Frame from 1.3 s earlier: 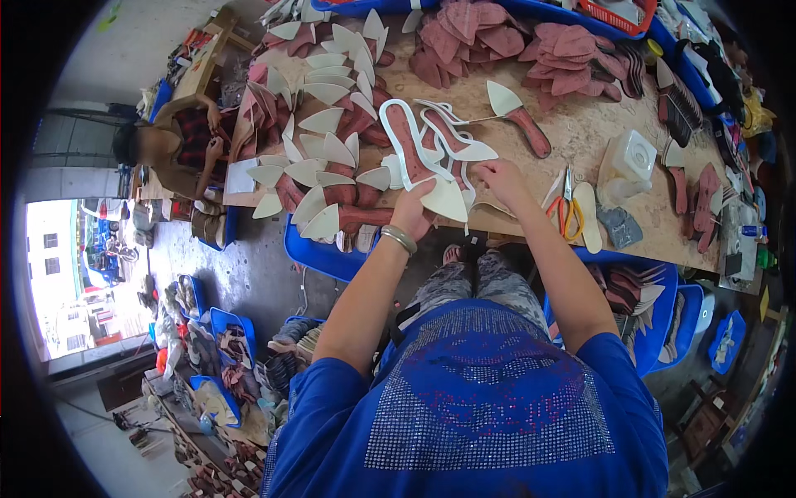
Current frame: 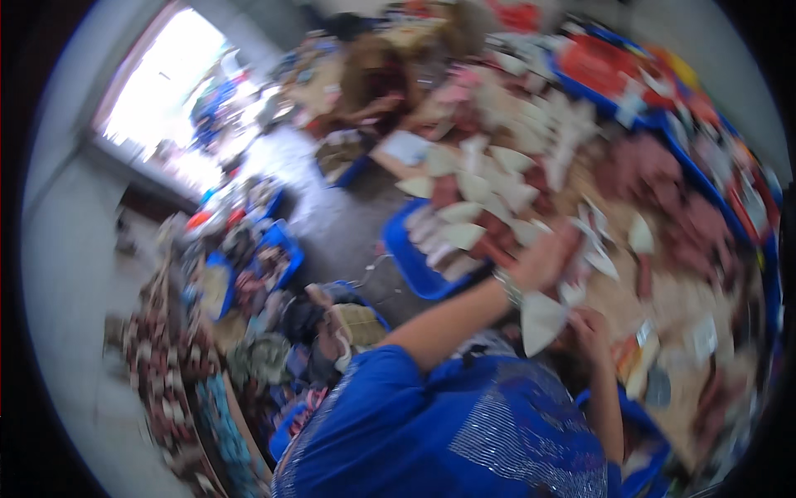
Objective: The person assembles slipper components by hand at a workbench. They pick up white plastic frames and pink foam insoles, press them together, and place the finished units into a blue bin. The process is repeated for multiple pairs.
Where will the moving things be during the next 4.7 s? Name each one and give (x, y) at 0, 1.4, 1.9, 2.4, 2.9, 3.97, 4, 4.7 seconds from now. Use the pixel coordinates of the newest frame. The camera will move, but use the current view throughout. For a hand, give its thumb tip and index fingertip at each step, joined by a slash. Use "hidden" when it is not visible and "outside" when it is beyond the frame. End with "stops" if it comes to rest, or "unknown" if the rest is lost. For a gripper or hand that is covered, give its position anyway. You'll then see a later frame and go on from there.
pink insole with white toe and white edging: (551, 293) (614, 331) (604, 303) stops
long white edging strip: hidden hidden (628, 440) (628, 440) (574, 469) outside outside (548, 452)
left hand: (572, 243)/(570, 240) (569, 333)/(579, 313) (553, 349)/(559, 337) (519, 359)/(522, 354) (537, 361)/(535, 359) (637, 444)/(626, 463) (642, 439)/(630, 462) (608, 364)/(610, 380)
right hand: (569, 315)/(565, 319) (608, 339)/(601, 344) (599, 315)/(601, 305) (547, 380)/(548, 374) (538, 456)/(542, 458) (525, 493)/(521, 488) (525, 495)/(521, 490) (551, 438)/(557, 427)

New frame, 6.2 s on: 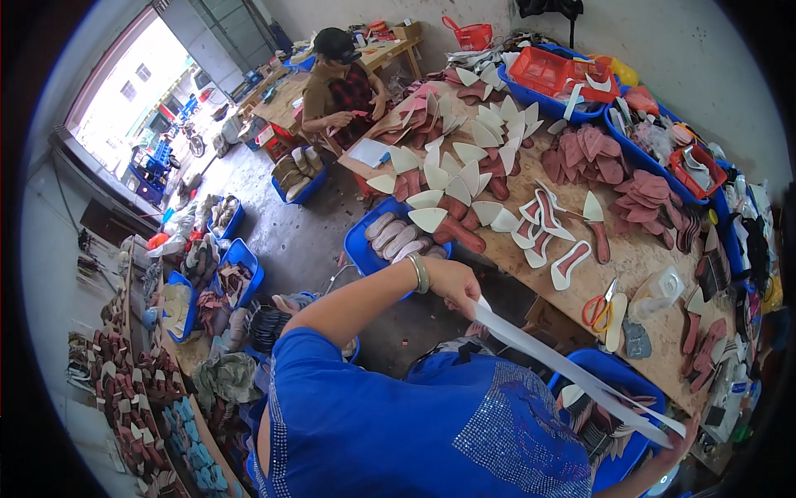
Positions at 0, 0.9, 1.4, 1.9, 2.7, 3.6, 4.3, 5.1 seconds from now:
pink insole with white pointed toe: (597, 225) (597, 225) (597, 225) (597, 225) (597, 225) (597, 226) (502, 254) (521, 240)
long white edging strip: (566, 370) (584, 306) (550, 285) (532, 285) (530, 285) (567, 271) (539, 236) (564, 243)
orange-handled scissors: (601, 309) (601, 309) (603, 305) (550, 324) (546, 315) (593, 291) stops
left hand: (471, 316)/(464, 314) (501, 271)/(504, 263) (522, 274)/(525, 279) (518, 281)/(519, 285) (516, 294)/(517, 298) (507, 294)/(514, 294) (484, 238)/(511, 242) (495, 216)/(534, 228)
right hand: (693, 422)/(696, 413) (596, 374)/(598, 373) (594, 317)/(613, 307) (535, 349)/(545, 322) (529, 342)/(539, 317) (600, 249)/(611, 246) (534, 292)/(531, 285) (552, 229)/(551, 223)

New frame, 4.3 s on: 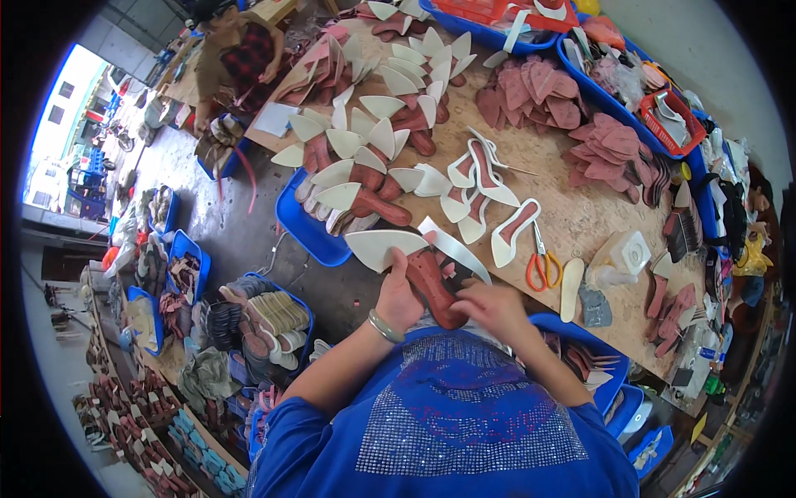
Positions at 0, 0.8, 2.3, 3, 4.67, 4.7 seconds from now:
pink insole with white pointed toe: (414, 268) (430, 278) (352, 335) (336, 323) (368, 265) (371, 263)
long white edging strip: (458, 251) (482, 295) (439, 346) (428, 302) (440, 278) (443, 279)
left hand: (389, 248)/(431, 236) (391, 239)/(453, 233) (331, 267)/(408, 215) (317, 265)/(397, 234) (391, 228)/(406, 203) (387, 228)/(403, 202)
right hand: (463, 301)/(460, 289) (474, 247)/(473, 237) (404, 275)/(401, 258) (431, 279)/(423, 286) (464, 294)/(461, 284) (464, 297)/(462, 286)

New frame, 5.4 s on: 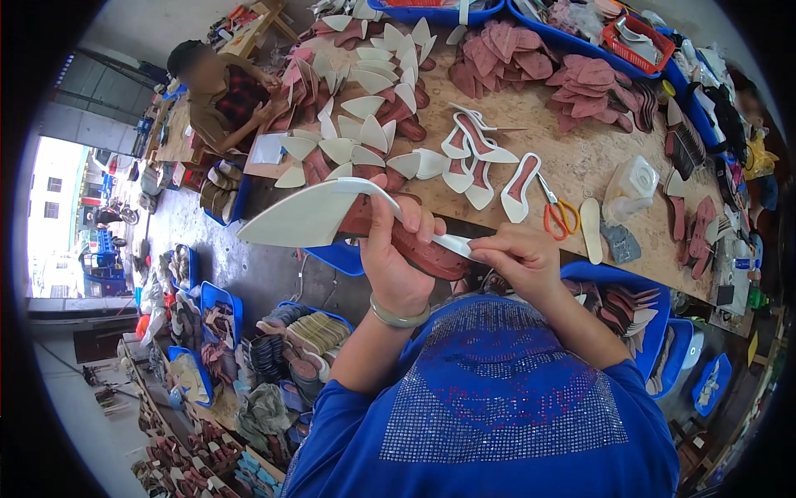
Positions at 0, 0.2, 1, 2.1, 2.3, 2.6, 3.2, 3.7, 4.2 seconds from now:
pink insole with white pointed toe: (367, 222) (366, 224) (443, 218) (499, 215) (485, 219) (483, 221) (473, 233) (469, 241) (473, 222)
long white edging strip: (450, 244) (449, 247) (479, 229) (537, 217) (496, 174) (487, 192) (484, 225) (476, 227) (475, 200)
left hand: (371, 202)/(383, 175) (369, 206)/(381, 179) (447, 256)/(430, 256) (505, 184)/(514, 173) (474, 167)/(489, 151) (470, 179)/(491, 169) (471, 190)/(473, 191) (462, 191)/(471, 195) (478, 214)/(485, 209)
right hand: (480, 254)/(474, 249) (476, 257)/(471, 250) (500, 248)/(506, 246) (540, 168)/(539, 151) (518, 196)/(514, 182) (499, 216)/(504, 203) (506, 242)/(503, 228) (481, 251)/(482, 243) (490, 226)/(489, 218)

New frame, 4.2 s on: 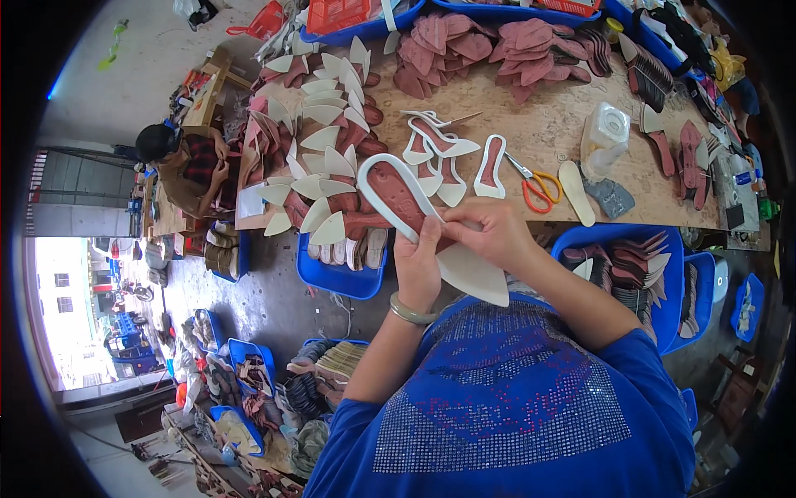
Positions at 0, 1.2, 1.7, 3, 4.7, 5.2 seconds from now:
pink insole with white pointed toe: (429, 228) (422, 217) (425, 214) (473, 203) (537, 287) (490, 219)
long white edging strip: (425, 205) (462, 222) (465, 223) (515, 236) (572, 243) (586, 264)
orange-handled scissors: (536, 186) (536, 186) (536, 186) (536, 186) (545, 280) (546, 243)
left hand: (430, 219)/(438, 211) (429, 214)/(442, 211) (434, 211)/(446, 209) (480, 220)/(496, 212) (526, 267)/(535, 245) (499, 230)/(505, 218)
right hand: (447, 226)/(445, 219) (481, 214)/(477, 219) (485, 224)/(481, 225) (519, 216)/(511, 209) (536, 298)/(547, 273) (536, 247)/(547, 232)

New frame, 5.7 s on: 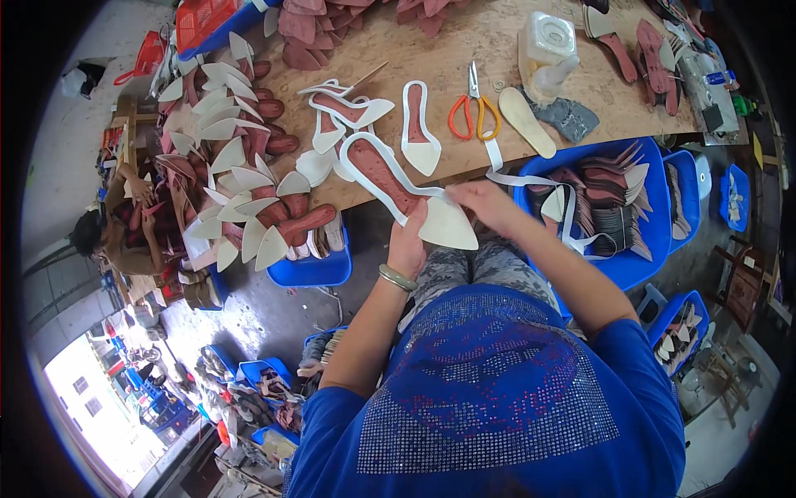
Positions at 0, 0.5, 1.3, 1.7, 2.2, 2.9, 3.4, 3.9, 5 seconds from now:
pink insole with white pointed toe: (405, 193) (431, 185) (430, 211) (411, 204) (432, 215) (376, 225) (406, 234) (428, 235) (315, 273)
long white edging strip: (541, 187) (541, 187) (541, 187) (558, 190) (555, 216) (569, 251) (566, 261) (570, 247) hidden
left hand: (420, 202)/(428, 191) (450, 201)/(453, 188) (402, 146)/(427, 146) (383, 141)/(405, 167) (430, 158)/(437, 182) (370, 175)/(379, 189) (419, 197)/(421, 213) (449, 212)/(446, 223) (297, 293)/(304, 283)
right hand: (450, 189)/(445, 207) (469, 190)/(455, 200) (424, 147)/(406, 147) (477, 197)/(482, 184) (525, 231)/(524, 228) (577, 302)/(575, 298) (574, 272)/(574, 263) (559, 256)/(566, 242) (343, 248)/(332, 244)

